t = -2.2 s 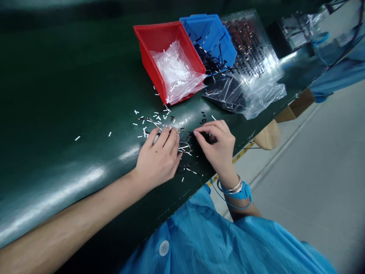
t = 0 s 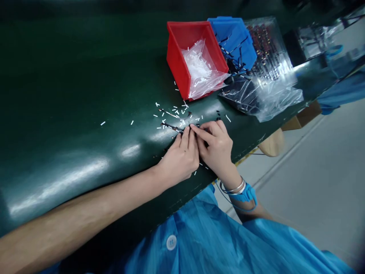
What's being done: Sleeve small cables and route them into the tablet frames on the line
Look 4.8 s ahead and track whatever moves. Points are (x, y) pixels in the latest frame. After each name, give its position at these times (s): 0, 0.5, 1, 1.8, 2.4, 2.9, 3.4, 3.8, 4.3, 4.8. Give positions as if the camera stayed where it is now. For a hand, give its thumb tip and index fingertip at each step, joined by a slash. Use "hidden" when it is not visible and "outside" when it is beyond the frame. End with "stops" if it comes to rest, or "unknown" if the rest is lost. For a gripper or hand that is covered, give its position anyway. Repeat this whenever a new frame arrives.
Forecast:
left hand: (192, 152)/(196, 136) (195, 151)/(196, 136) (193, 151)/(196, 136) (183, 136)/(185, 135) (178, 159)/(185, 152) (178, 137)/(185, 128) (171, 131)/(175, 129) (174, 146)/(188, 125) (160, 129)/(178, 121) (178, 142)/(190, 135)
right hand: (198, 132)/(187, 128) (197, 131)/(188, 128) (199, 131)/(187, 130) (232, 129)/(227, 129) (213, 150)/(209, 150) (195, 136)/(194, 136) (196, 135)/(193, 136) (196, 140)/(189, 136) (205, 137)/(196, 140) (230, 128)/(222, 127)

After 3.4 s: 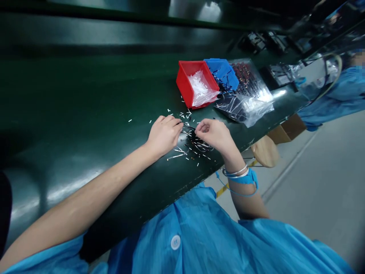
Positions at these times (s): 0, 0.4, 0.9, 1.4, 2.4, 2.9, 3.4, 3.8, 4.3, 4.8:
left hand: (180, 128)/(182, 128) (183, 138)/(193, 123) (174, 123)/(187, 119) (186, 134)/(194, 130) (193, 120)/(186, 128) (201, 146)/(202, 135) (204, 151)/(204, 138) stops
right hand: (198, 133)/(196, 134) (198, 136)/(193, 133) (205, 132)/(199, 135) (224, 128)/(218, 128) (221, 126)/(219, 128) (221, 127)/(219, 129) (206, 125)/(203, 129) (206, 130)/(201, 129) (207, 127)/(202, 127) (209, 125)/(207, 128)

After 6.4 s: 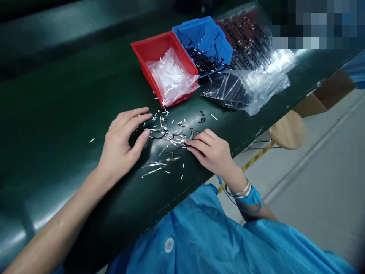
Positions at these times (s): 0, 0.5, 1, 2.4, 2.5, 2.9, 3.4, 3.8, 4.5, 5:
left hand: (151, 133)/(159, 117) (158, 153)/(154, 131) (175, 156)/(177, 137) (172, 147)/(172, 131) (172, 147)/(172, 130) (173, 148)/(174, 133) (170, 149)/(176, 135) (192, 152)/(194, 150) (199, 152)/(194, 152) (197, 152)/(194, 151)
right hand: (188, 147)/(186, 145) (203, 148)/(198, 149) (193, 142)/(192, 145) (186, 127)/(184, 128) (188, 126)/(186, 128) (188, 128)/(186, 127) (197, 141)/(191, 146) (202, 149)/(196, 151) (206, 121)/(203, 124) (204, 140)/(202, 143)

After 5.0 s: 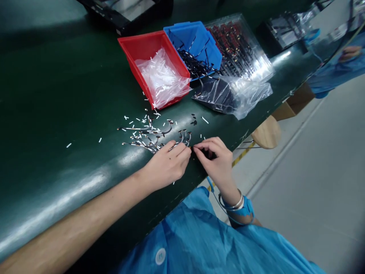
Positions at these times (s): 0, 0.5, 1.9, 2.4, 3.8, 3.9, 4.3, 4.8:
thin black cable: hidden hidden hidden (164, 160) (176, 165) (175, 165) (178, 158) (180, 161)
left hand: (189, 157)/(186, 155) (188, 157)/(187, 153) (160, 157)/(170, 148) (157, 157)/(170, 164) (172, 202)/(177, 202) (180, 211)/(187, 203) (196, 188)/(194, 167) (194, 191)/(194, 171)
right hand: (196, 144)/(194, 147) (196, 153)/(189, 150) (195, 159)/(192, 164) (178, 154)/(174, 157) (194, 165)/(197, 168) (196, 153)/(198, 155) (196, 121)/(193, 124) (197, 153)/(193, 155)

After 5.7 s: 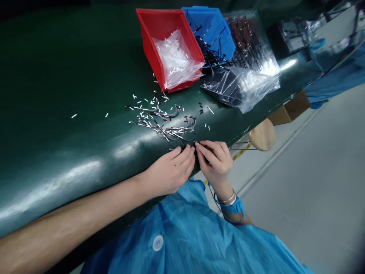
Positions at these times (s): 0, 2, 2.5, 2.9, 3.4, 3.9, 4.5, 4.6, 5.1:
thin black cable: (182, 146) (183, 150) (183, 150) (185, 153) (181, 162) hidden (100, 137) (97, 134) (104, 126)
right hand: (200, 150)/(191, 146) (199, 142)/(195, 143) (205, 144)/(199, 142) (193, 151)/(191, 153) (193, 150)/(190, 156) (140, 176)/(129, 176) (172, 43)/(163, 46) (160, 52)/(149, 48) (126, 99)/(123, 107)

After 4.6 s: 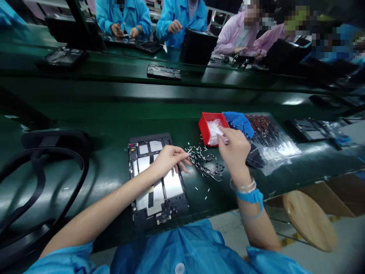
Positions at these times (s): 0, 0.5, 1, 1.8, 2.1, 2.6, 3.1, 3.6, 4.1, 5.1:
thin black cable: (190, 155) (191, 154) (189, 155) (161, 177) (128, 188) (129, 180) (130, 177) (130, 176) (130, 171) (131, 168)
left hand: (191, 153)/(188, 160) (187, 156)/(194, 158) (188, 156)/(195, 158) (139, 169)/(144, 164) (108, 203)/(113, 189) (119, 200)/(132, 185) (121, 197)/(131, 184) (135, 200)/(138, 181) (134, 200)/(140, 180) (137, 198)/(141, 180)
right hand: (218, 134)/(213, 131) (202, 146)/(198, 148) (191, 154)/(188, 155) (171, 165)/(167, 165) (134, 176)/(135, 170) (136, 169)/(135, 165) (137, 164)/(139, 165) (134, 165)/(138, 164) (137, 164)/(139, 164) (139, 161)/(139, 162)

